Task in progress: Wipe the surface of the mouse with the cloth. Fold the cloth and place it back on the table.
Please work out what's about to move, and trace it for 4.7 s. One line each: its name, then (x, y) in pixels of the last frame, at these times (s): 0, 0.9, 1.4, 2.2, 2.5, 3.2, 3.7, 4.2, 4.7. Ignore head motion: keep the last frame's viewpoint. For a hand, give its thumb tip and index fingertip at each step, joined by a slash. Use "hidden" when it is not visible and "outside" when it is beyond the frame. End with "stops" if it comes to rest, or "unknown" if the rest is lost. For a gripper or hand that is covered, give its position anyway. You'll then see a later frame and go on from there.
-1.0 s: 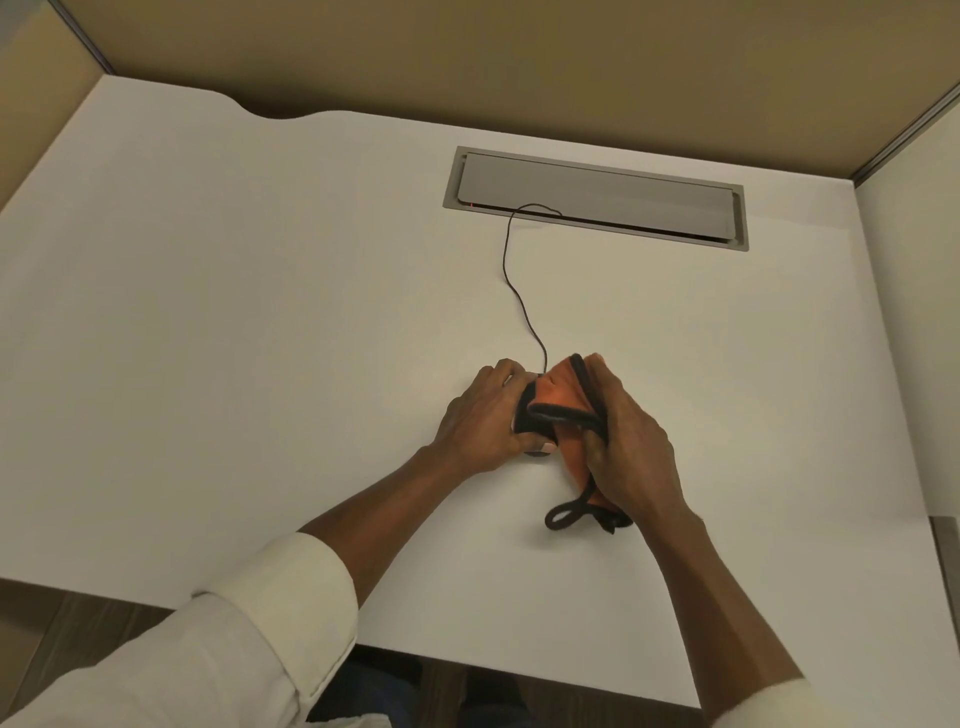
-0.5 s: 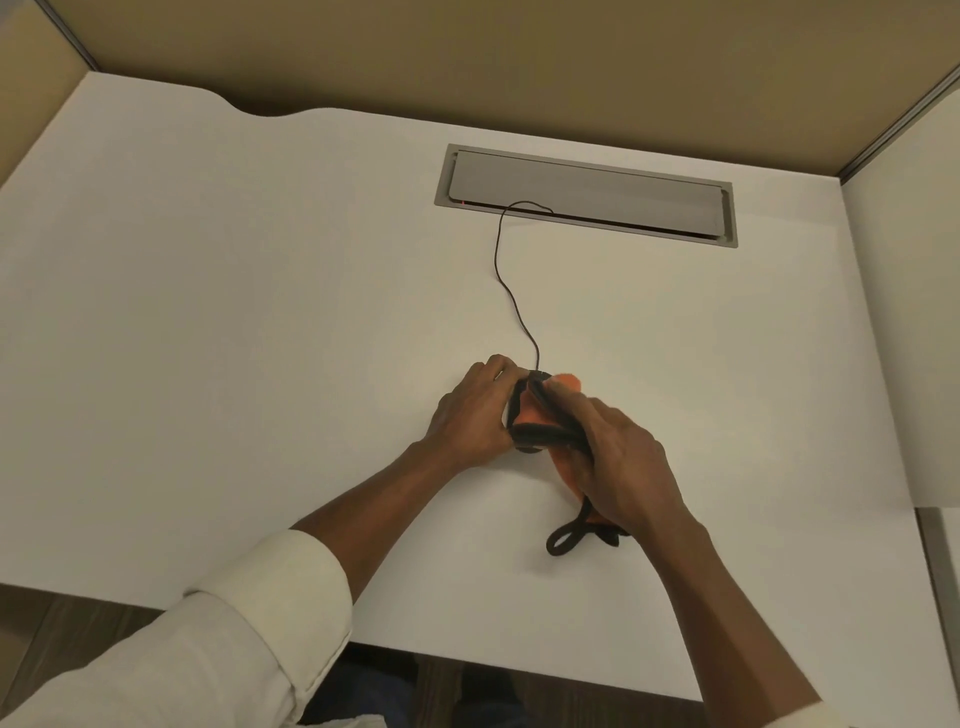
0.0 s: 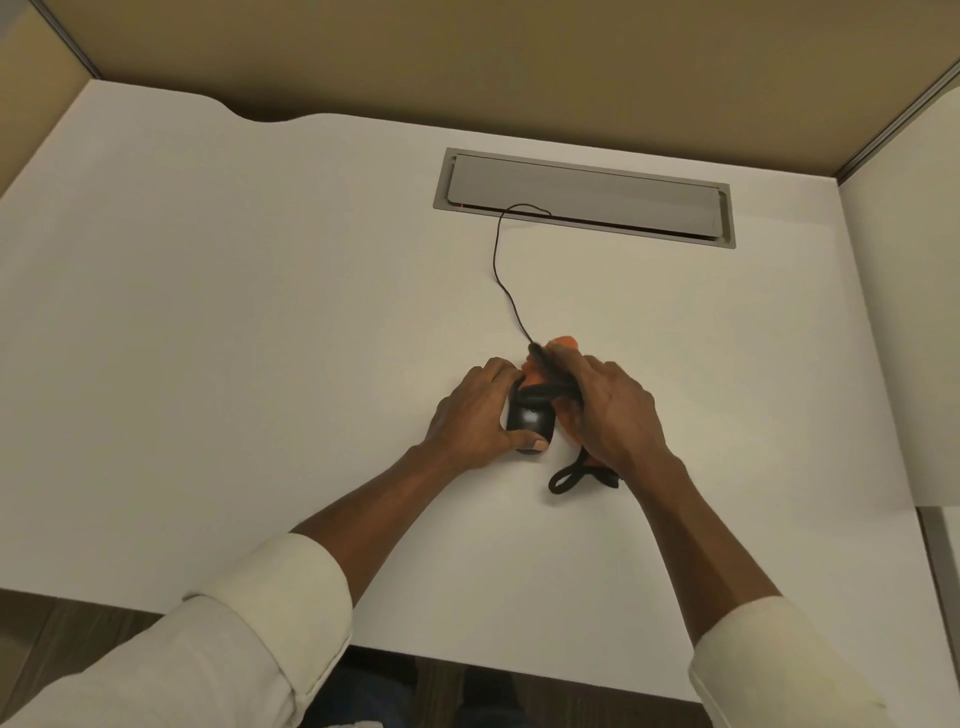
orange cloth with black trim: (559, 399) (546, 422) (561, 396) (545, 474) (585, 525) (630, 522) (552, 439) (355, 278) (294, 216)
left hand: (546, 438)/(521, 381) (536, 456)/(521, 380) (539, 461)/(520, 380) (534, 451)/(520, 376) (541, 462)/(520, 369) (560, 431)/(552, 452) (521, 429)/(510, 420) (276, 254)/(256, 236) (229, 166)/(233, 161)
right hand: (560, 388)/(557, 346) (563, 447)/(542, 393) (572, 401)/(556, 356) (592, 518)/(542, 450) (600, 515)/(572, 461) (626, 514)/(644, 444) (563, 482)/(585, 426) (431, 238)/(467, 208) (357, 189)/(354, 180)

